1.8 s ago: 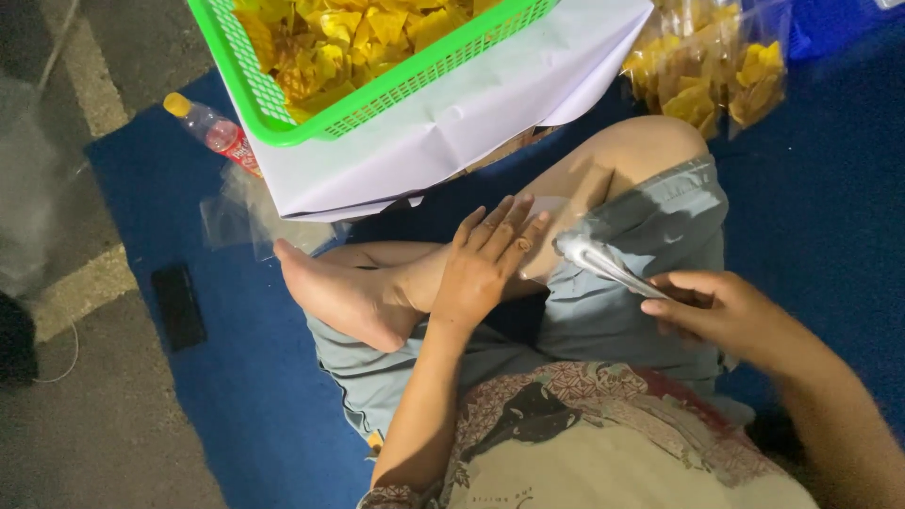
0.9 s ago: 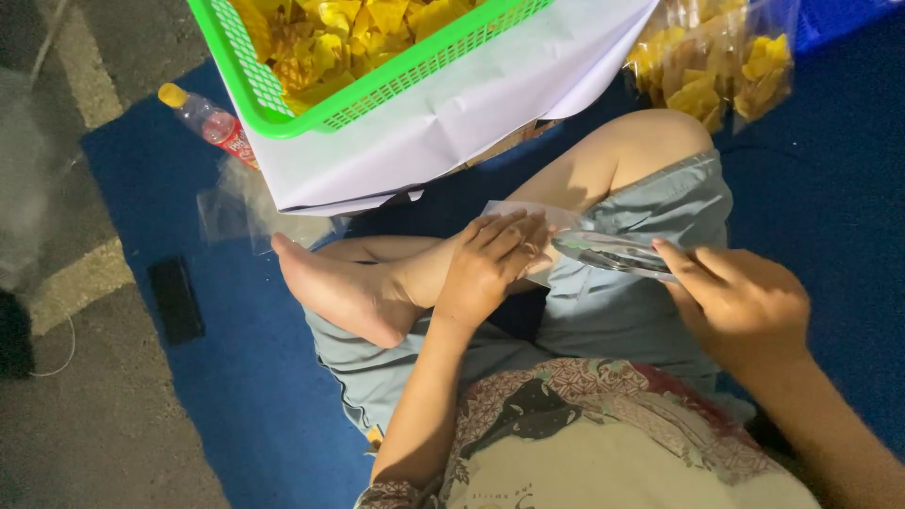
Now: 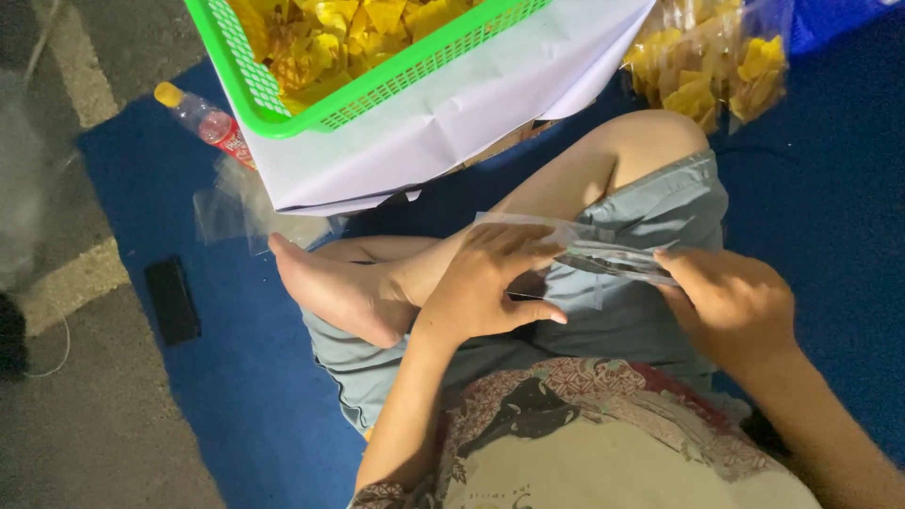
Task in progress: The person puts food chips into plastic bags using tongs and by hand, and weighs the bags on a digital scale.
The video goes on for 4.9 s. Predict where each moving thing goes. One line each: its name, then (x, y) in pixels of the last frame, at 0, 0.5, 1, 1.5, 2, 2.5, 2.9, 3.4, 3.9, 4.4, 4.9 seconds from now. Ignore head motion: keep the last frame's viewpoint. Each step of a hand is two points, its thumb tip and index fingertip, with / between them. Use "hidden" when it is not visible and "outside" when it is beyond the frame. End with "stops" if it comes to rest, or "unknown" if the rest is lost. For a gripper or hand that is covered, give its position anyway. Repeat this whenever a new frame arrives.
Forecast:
metal tongs: (622, 263) (607, 281) (608, 281) (611, 287) (622, 284) (612, 274) (580, 262) (575, 259) (587, 257) (585, 250) (587, 246)
small clear plastic bag: (544, 252) (561, 282) (565, 285) (572, 280) (576, 275) (538, 252) (515, 238) (512, 239) (529, 235) (536, 240) (523, 230)
left hand: (568, 321)/(565, 243) (541, 315)/(567, 228) (551, 317)/(575, 247) (563, 300)/(596, 233) (563, 302)/(604, 238) (537, 236)/(505, 198) (524, 287)/(497, 222) (529, 265)/(544, 227) (548, 264)/(567, 229) (497, 245)/(461, 203) (513, 259)/(475, 212)
right hand: (664, 275)/(669, 250) (658, 299)/(649, 265) (659, 281)/(645, 271) (642, 309)/(642, 269) (649, 307)/(654, 273) (640, 294)/(644, 267) (628, 283)/(625, 257) (619, 267)/(612, 246) (627, 256)/(620, 252) (642, 245)/(630, 248) (644, 258)/(636, 253)

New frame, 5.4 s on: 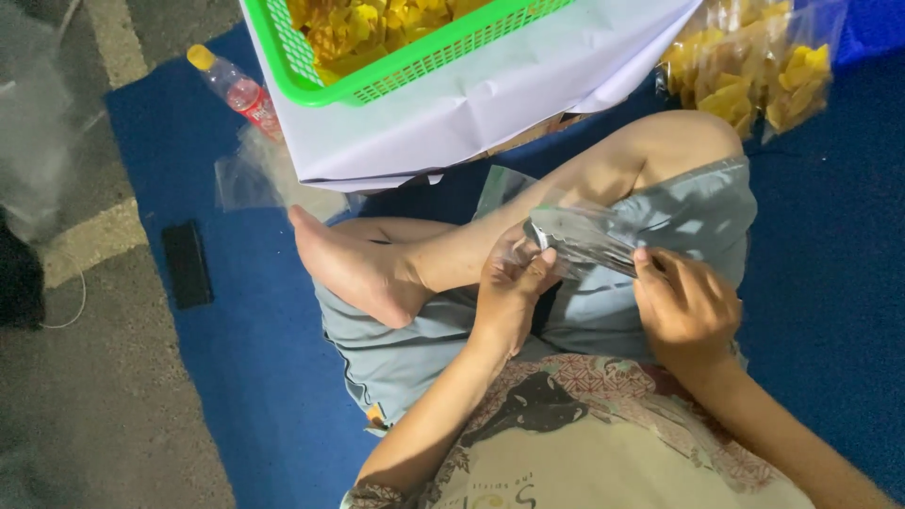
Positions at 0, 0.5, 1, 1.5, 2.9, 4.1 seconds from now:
metal tongs: (600, 246) (597, 253) (600, 256) (615, 266) stops
left hand: (547, 259)/(537, 227) (546, 258)/(538, 223) (528, 248)/(534, 207) (519, 256)/(524, 205) (550, 275)/(544, 217) (546, 269)/(537, 233)
right hand: (648, 257)/(643, 255) (638, 283)/(643, 254) (655, 282)/(651, 253) (645, 310)/(653, 257) (624, 312)/(661, 272) (625, 312)/(640, 272)

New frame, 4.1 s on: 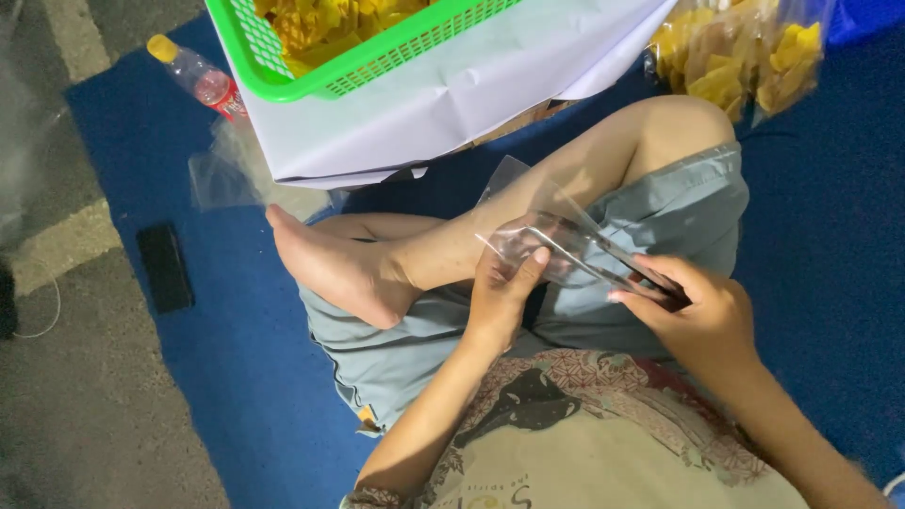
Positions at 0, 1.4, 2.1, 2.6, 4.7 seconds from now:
metal tongs: (608, 260) (605, 262) (607, 273) (646, 261) outside
small clear plastic bag: (537, 222) (535, 242) (555, 267) (525, 240) outside
left hand: (544, 259)/(534, 223) (539, 306)/(535, 217) (531, 286)/(560, 225) (528, 266)/(516, 205) outside
right hand: (623, 303)/(639, 262) (639, 297)/(667, 257) (654, 303)/(649, 245) (708, 296)/(715, 241) outside

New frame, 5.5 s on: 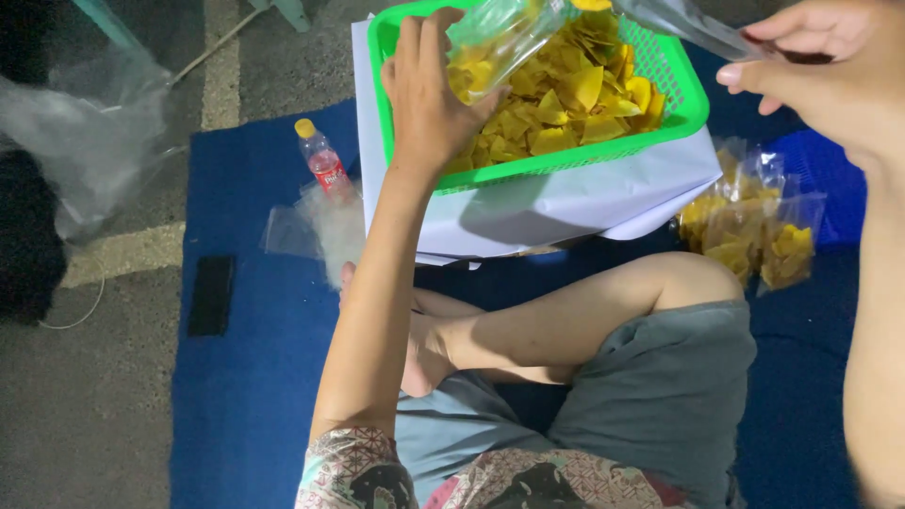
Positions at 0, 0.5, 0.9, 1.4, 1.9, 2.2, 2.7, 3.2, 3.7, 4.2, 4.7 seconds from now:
metal tongs: (693, 25) (681, 44) (631, 56) (689, 18) (671, 71) (638, 84) (642, 84) (715, 17) (670, 57) (610, 69) (662, 33)
small clear plastic bag: (502, 47) (506, 55) (493, 56) (478, 48) (425, 46) (433, 48) (433, 49) (494, 54) (505, 58) (502, 62) (482, 61)
small yellow chip: (591, 4) (553, 22) (508, 51) hidden hidden hidden hidden hidden hidden hidden hidden
clump of yellow chips: hidden hidden hidden hidden hidden (581, 84) (586, 86) outside (559, 25) (524, 41) hidden
left hand: (500, 91)/(463, 15) (507, 98)/(472, 19) (509, 99)/(471, 18) (500, 81)/(445, 16) (467, 68)/(385, 7) (472, 68)/(390, 7) (474, 68)/(394, 6) (513, 95)/(451, 16) (509, 103)/(463, 19) (509, 107)/(470, 23) (510, 93)/(445, 19)
right hand: (729, 79)/(744, 35) (719, 92)/(735, 32) (676, 97)/(689, 37) (690, 60)/outside (716, 99)/(749, 46) (672, 109)/(705, 60) (688, 96)/(707, 68) (746, 73)/(760, 25) (711, 102)/(725, 55) (663, 108)/(681, 51) (686, 82)/(720, 21)

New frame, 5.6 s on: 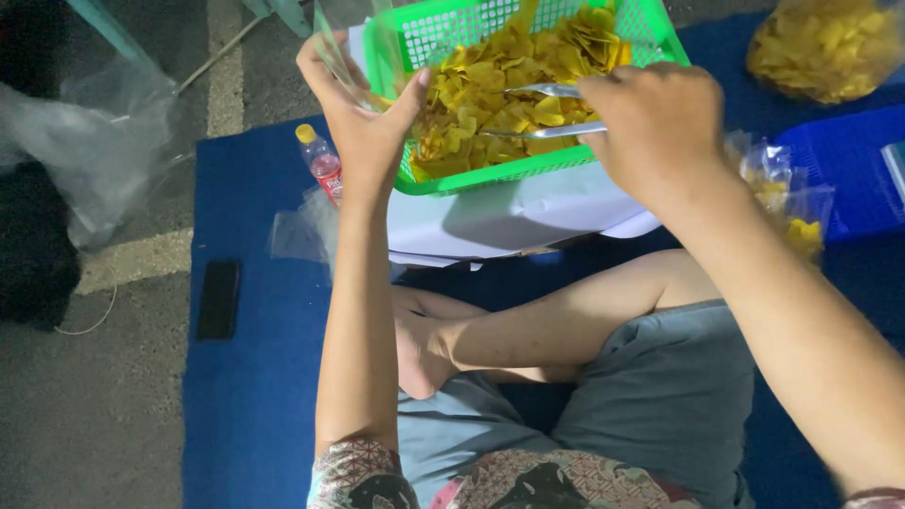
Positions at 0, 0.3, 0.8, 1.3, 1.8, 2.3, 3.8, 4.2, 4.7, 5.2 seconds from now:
metal tongs: (552, 113) (528, 98) (480, 109) (485, 92) (469, 81) (458, 91) (458, 79) (469, 91) (459, 89) (469, 82)
small clear plastic bag: (361, 59) (367, 70) (334, 63) (343, 68) (350, 67) (354, 72) (376, 74) stops
left hand: (427, 79)/(338, 34) (428, 84)/(347, 38) (400, 77)/(313, 25) (406, 82)/(313, 27) (412, 82)/(314, 22) (415, 86)/(318, 26) (433, 90)/(339, 25) (436, 90)/(343, 25) stops
right hand: (602, 131)/(600, 94) (590, 85)/(585, 80) (514, 141)/(535, 106) (516, 123)/(539, 99) (529, 94)/(532, 89) (488, 113)/(529, 110) (501, 94)/(518, 101) (508, 97)/(524, 107) (512, 76)/(517, 74) unknown

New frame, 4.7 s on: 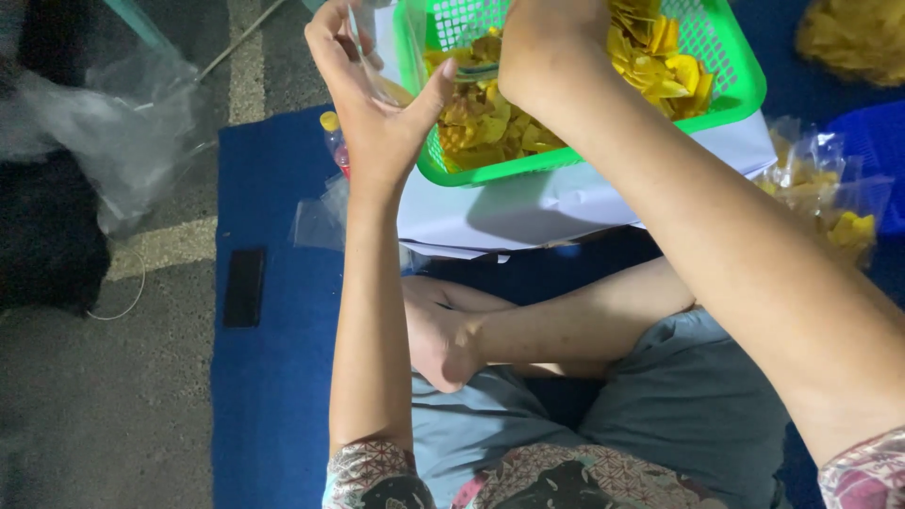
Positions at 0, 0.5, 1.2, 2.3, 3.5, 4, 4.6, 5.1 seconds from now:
metal tongs: (478, 68) (489, 59) (505, 46) (770, 34) (814, 12) (730, 19) (710, 51) (806, 35)
small clear plastic bag: (387, 54) (394, 56) (410, 57) (524, 66) (496, 51) (565, 49) (606, 47) (589, 54)
large yellow chip: hidden hidden hidden (602, 46) (503, 37) (570, 46) (615, 13) (589, 41)
left hand: (451, 72)/(355, 5) (454, 71)/(356, 4) (463, 70)/(372, 5) (521, 108)/(480, 27) (456, 39)/(453, 34) (503, 63)/(499, 56) (554, 103)/(528, 65) (512, 82)/(505, 52)

